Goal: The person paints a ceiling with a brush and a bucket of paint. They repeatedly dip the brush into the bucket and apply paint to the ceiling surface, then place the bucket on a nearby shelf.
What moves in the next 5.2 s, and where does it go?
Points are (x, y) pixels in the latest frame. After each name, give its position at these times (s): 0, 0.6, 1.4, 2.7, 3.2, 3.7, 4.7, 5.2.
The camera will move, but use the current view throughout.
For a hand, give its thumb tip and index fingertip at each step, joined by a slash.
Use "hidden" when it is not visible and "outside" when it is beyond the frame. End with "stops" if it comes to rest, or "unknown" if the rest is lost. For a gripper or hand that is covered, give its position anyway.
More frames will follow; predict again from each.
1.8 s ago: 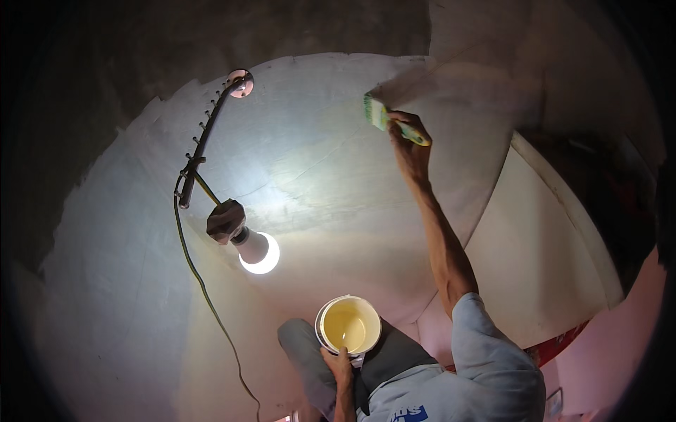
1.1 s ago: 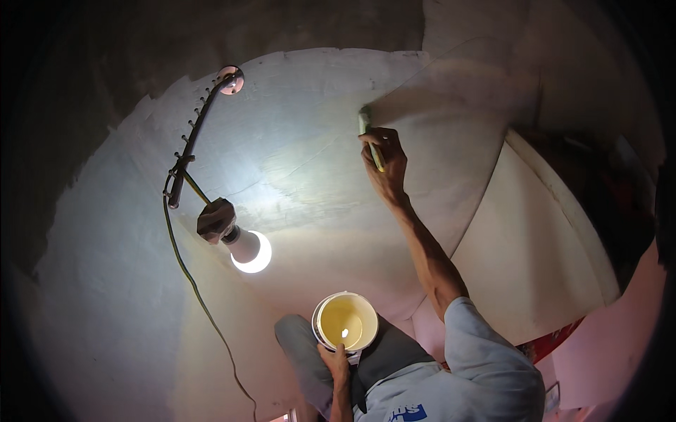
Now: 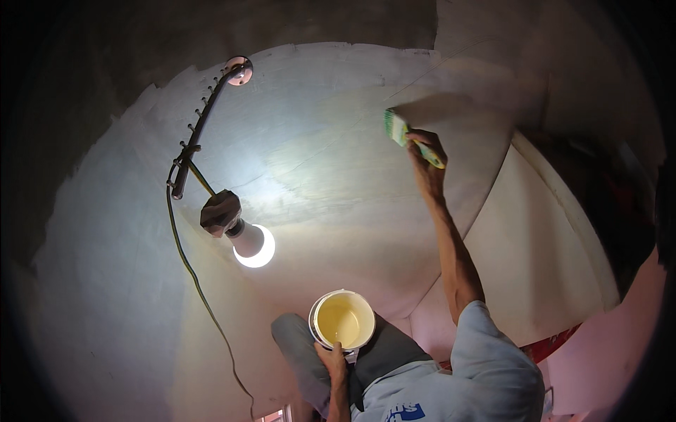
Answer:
green and yellow paintbrush: (411, 138) (369, 142) (331, 141) (298, 154) (321, 134) (253, 132) (288, 128) (365, 105)
right hand: (410, 144)/(411, 136) (361, 151)/(361, 141) (324, 152)/(320, 143) (298, 161)/(293, 155) (317, 139)/(312, 128) (249, 142)/(244, 135) (284, 137)/(279, 129) (365, 109)/(363, 101)

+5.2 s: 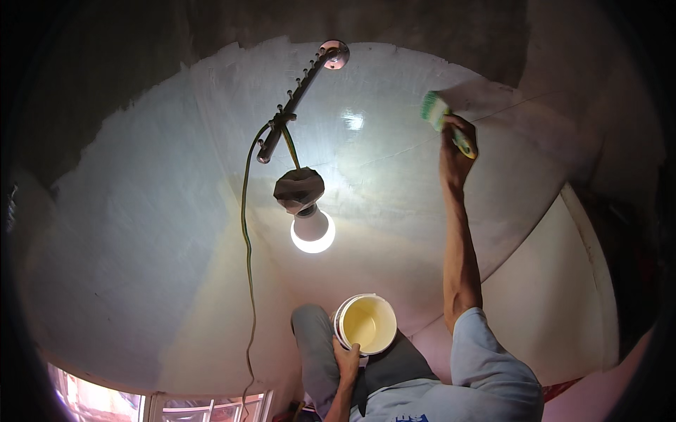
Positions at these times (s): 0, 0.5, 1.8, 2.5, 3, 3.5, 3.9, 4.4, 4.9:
white paint bucket: (365, 325) (362, 325) (364, 325) (384, 316) (395, 318) (393, 317) (397, 320) (415, 313) (414, 309)
green and yellow paintbrush: (448, 123) (365, 140) (492, 270) (594, 226) stops
left hand: (356, 345)/(344, 334) (352, 343)/(343, 336) (351, 347)/(343, 339) (365, 339)/(359, 331) (375, 343)/(368, 339) (374, 343)/(368, 336) (379, 345)/(372, 333) (392, 341)/(387, 330) (392, 336)/(385, 324)
right hand: (446, 126)/(447, 119) (360, 143)/(359, 135) (507, 272)/(498, 267) (589, 240)/(590, 229) (585, 238)/(592, 226) stops

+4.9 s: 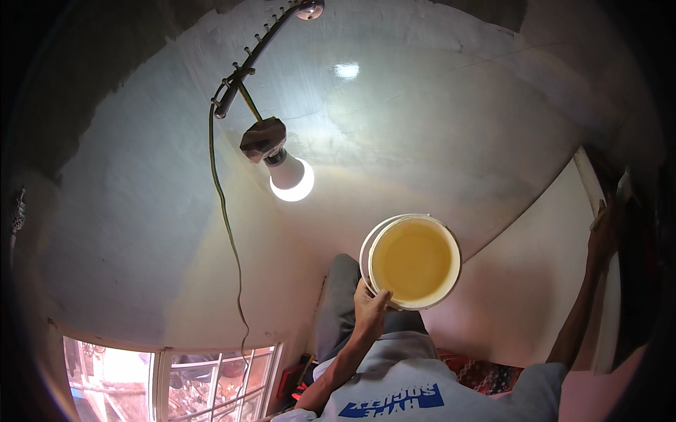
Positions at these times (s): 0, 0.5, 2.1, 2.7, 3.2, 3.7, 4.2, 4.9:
white paint bucket: (413, 262) (424, 246) (409, 224) stops
green and yellow paintbrush: (616, 198) (621, 208) (621, 214) stops
left hand: (389, 290)/(383, 277) (399, 269)/(395, 256) (381, 239)/(376, 232) stops
right hand: (604, 203)/(612, 191) (609, 213)/(616, 202) (603, 224)/(612, 215) (603, 230)/(612, 217) (602, 229)/(612, 216) (603, 226)/(612, 217) (603, 227)/(612, 217) (602, 232)/(612, 221)

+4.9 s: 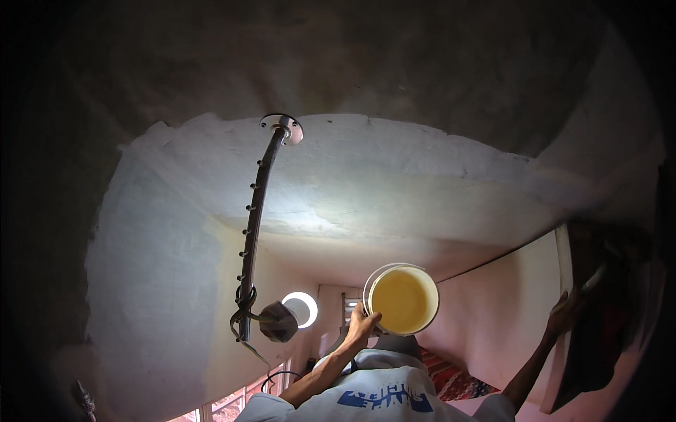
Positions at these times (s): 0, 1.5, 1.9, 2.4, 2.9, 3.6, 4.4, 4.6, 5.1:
white paint bucket: (402, 300) (397, 294) (398, 299) (395, 302) (399, 300) (395, 296) (390, 294) stops
green and yellow paintbrush: (588, 285) (568, 292) (445, 302) (401, 290) (401, 289) (423, 295) (445, 286) (448, 262) (467, 202)
left hand: (380, 314)/(374, 307) (377, 311)/(371, 305) (379, 314)/(373, 307) (377, 317)/(371, 307) (379, 315)/(373, 305) (375, 313)/(369, 304) (371, 313)/(366, 302) stops
right hand: (568, 293)/(578, 286) (567, 304)/(565, 294) (452, 300)/(448, 299) (393, 291)/(398, 288) (392, 288)/(395, 287) (429, 290)/(424, 289) (463, 296)/(456, 284) (464, 276)/(463, 257) (470, 218)/(477, 200)

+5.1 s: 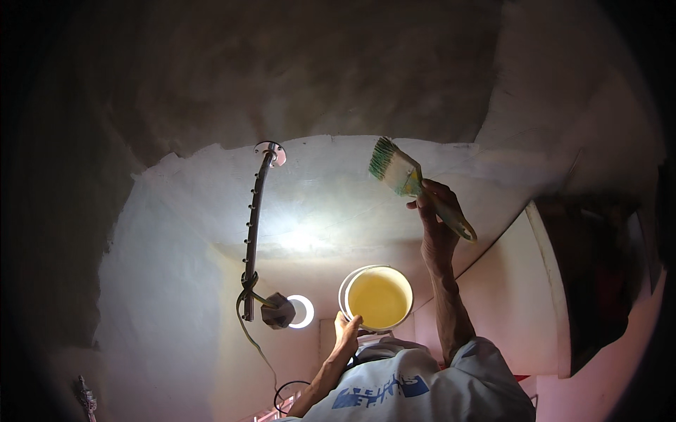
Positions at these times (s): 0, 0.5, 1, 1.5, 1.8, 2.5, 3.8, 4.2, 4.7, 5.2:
green and yellow paintbrush: (416, 187) (494, 169) (384, 180) (510, 176) (430, 178) (451, 173) (388, 160) (345, 171) (311, 148) (316, 154)
right hand: (420, 199)/(425, 184) (488, 176)/(493, 164) (380, 183)/(381, 170) (503, 179)/(508, 170) (421, 183)/(423, 173) (439, 178)/(442, 166) (386, 168)/(385, 155) (339, 182)/(332, 172) (314, 158)/(307, 149) (317, 162)/(307, 155)

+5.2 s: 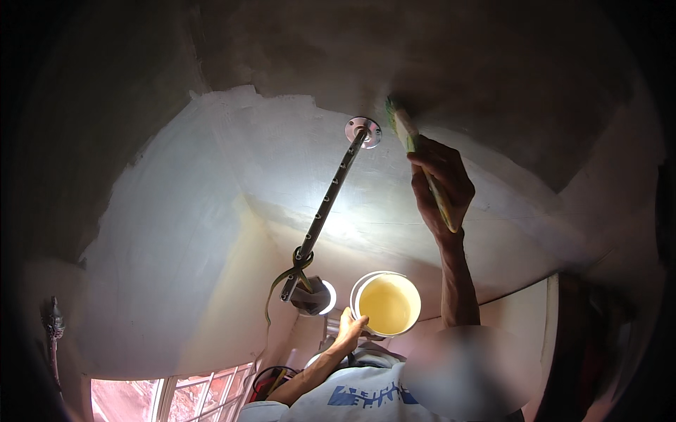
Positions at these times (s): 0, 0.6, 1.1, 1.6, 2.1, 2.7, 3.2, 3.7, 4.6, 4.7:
green and yellow paintbrush: (418, 156) (370, 101) (347, 97) (382, 112) (410, 153) (414, 161) (410, 167) (415, 172) (514, 213) (535, 228)
right hand: (413, 164)/(413, 155) (372, 111)/(360, 99) (350, 108)/(340, 100) (384, 124)/(378, 112) (414, 164)/(410, 153) (408, 172)/(416, 160) (407, 177)/(412, 167) (410, 180)/(415, 171) (512, 223)/(518, 217) (534, 235)/(539, 229)

